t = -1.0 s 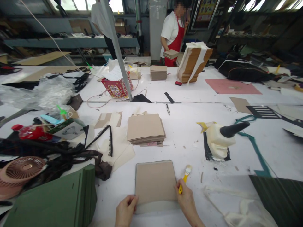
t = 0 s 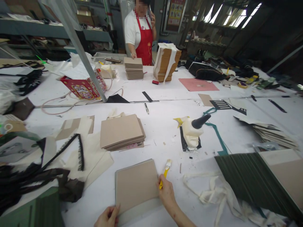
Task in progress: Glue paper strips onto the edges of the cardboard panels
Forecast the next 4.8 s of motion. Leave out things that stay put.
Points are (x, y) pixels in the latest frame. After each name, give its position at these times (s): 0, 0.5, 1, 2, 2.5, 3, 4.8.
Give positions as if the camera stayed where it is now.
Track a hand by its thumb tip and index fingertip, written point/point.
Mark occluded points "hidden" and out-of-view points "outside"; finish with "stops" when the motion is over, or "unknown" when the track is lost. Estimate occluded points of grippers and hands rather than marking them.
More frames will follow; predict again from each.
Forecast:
yellow glue brush: (165, 174) (164, 174) (163, 168) (115, 184) (155, 168) (154, 171) (157, 174)
brown cardboard panel: (137, 186) (138, 186) (137, 186) (132, 190) stops
white paper strip: hidden hidden hidden hidden (89, 175) (91, 165) (128, 201)
left hand: (120, 204)/(118, 213) (116, 205)/(116, 214) (115, 206)/(113, 209) (133, 205)/(135, 196) (106, 171)/(106, 173) (107, 165)/(104, 165) (111, 214)/(102, 226)
right hand: (159, 183)/(158, 185) (157, 182)/(158, 185) (159, 183)/(157, 181) (115, 188)/(112, 188) (151, 170)/(151, 169) (151, 174)/(149, 170) (148, 185)/(151, 188)

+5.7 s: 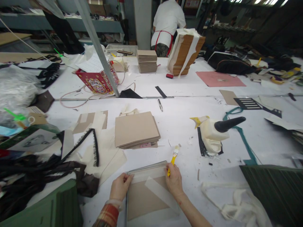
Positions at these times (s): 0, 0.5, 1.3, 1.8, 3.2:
yellow glue brush: (172, 161) (172, 161) (174, 168) (177, 167) (173, 163)
left hand: (132, 174)/(129, 181) (133, 178)/(129, 175) (132, 177)/(132, 176) (136, 179)/(134, 181) (134, 175)/(130, 183)
right hand: (167, 169)/(166, 169) (166, 169)/(165, 168) (165, 174)/(168, 175) (166, 175)/(169, 177) (168, 170)/(166, 169)

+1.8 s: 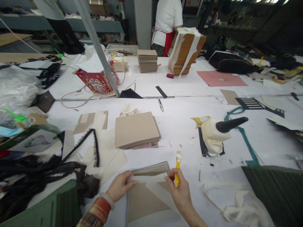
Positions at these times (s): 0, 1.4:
right hand: (167, 177)/(170, 178) (169, 171)/(167, 170)

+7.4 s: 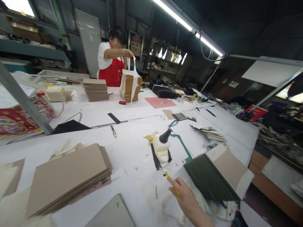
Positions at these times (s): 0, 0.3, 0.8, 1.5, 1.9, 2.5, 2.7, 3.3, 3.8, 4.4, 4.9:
yellow glue brush: (171, 180) (174, 162) (171, 168) (39, 174) (53, 152) (92, 166) (126, 152) (156, 182) (155, 178) (111, 211) outside
brown cardboard panel: (66, 175) (66, 175) (66, 175) (66, 175) (66, 175) (66, 175) (66, 175) (70, 172) (70, 172) (37, 226) outside
right hand: (172, 189)/(167, 180) (173, 163)/(169, 161) (173, 171)/(168, 168) (42, 162)/(49, 166) (53, 148)/(56, 152) (90, 169)/(89, 173) (131, 150)/(128, 150) (161, 181)/(157, 178) (160, 177)/(157, 175) (99, 217)/(105, 223) outside

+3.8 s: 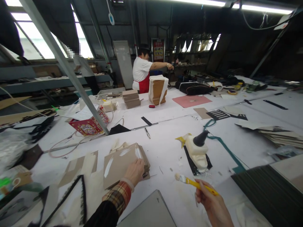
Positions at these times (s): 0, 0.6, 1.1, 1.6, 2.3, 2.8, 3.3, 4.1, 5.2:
yellow glue brush: (195, 184) (156, 204) outside (173, 205) (169, 196) (170, 196) (169, 197) (133, 222) (162, 199)
brown cardboard panel: (123, 164) (113, 197) outside outside outside outside outside stops
left hand: (142, 168)/(143, 167) (69, 206)/(62, 207) outside unknown
right hand: (201, 185)/(197, 181) (148, 205)/(152, 212) outside (167, 223)/(170, 226) (163, 211)/(165, 214) (166, 212)/(166, 214) (166, 212)/(166, 214) (132, 226)/(128, 225) (159, 203)/(160, 197)

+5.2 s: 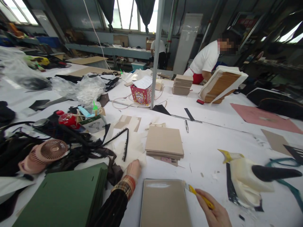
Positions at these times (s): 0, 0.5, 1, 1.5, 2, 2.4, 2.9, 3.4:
yellow glue brush: (200, 196) (195, 194) (158, 174) (199, 192) (194, 184) (193, 182) hidden hidden
white paper strip: (136, 159) (136, 160) (144, 185) (163, 200) (165, 186) stops
green and grey cover panel: (57, 199) (57, 199) (57, 199) (57, 199) (57, 199) (57, 199) (57, 199) outside
left hand: (143, 165)/(139, 165) (135, 164)/(136, 166) (141, 189)/(143, 187) (154, 197)/(148, 201) (151, 182)/(149, 181) (150, 181)/(148, 181) (126, 194)/(126, 185) (81, 215)/(76, 211)
right hand: (198, 197)/(195, 192) (195, 201)/(190, 192) (148, 188)/(148, 185) (186, 196)/(188, 200) (185, 188)/(185, 191) (184, 187)/(183, 189) unknown

